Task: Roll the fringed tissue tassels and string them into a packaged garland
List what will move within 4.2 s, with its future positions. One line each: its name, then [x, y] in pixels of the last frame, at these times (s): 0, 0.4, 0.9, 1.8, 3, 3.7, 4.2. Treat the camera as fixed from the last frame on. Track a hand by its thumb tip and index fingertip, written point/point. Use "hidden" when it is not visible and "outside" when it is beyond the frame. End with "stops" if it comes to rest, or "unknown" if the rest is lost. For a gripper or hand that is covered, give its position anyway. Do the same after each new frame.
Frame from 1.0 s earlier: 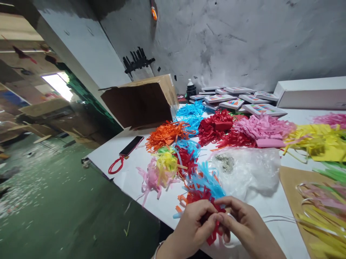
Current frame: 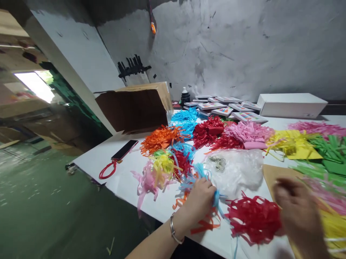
blue tissue tassel: [203, 183] [209, 194] [209, 199] [215, 207] [266, 212] [270, 203] [270, 203]
orange tissue tassel: [201, 221] [201, 221] [201, 221] [201, 221] [201, 221] [219, 219] [211, 211]
white string with needle: [237, 201] [228, 190] [230, 189] [227, 207] [224, 196] [250, 216] [228, 215]
left hand: [211, 192]/[219, 192] [209, 200]/[214, 199] [219, 198]/[217, 197] [224, 207]/[220, 210] [196, 185]/[195, 193] [212, 212]/[221, 215] [223, 218]/[227, 223]

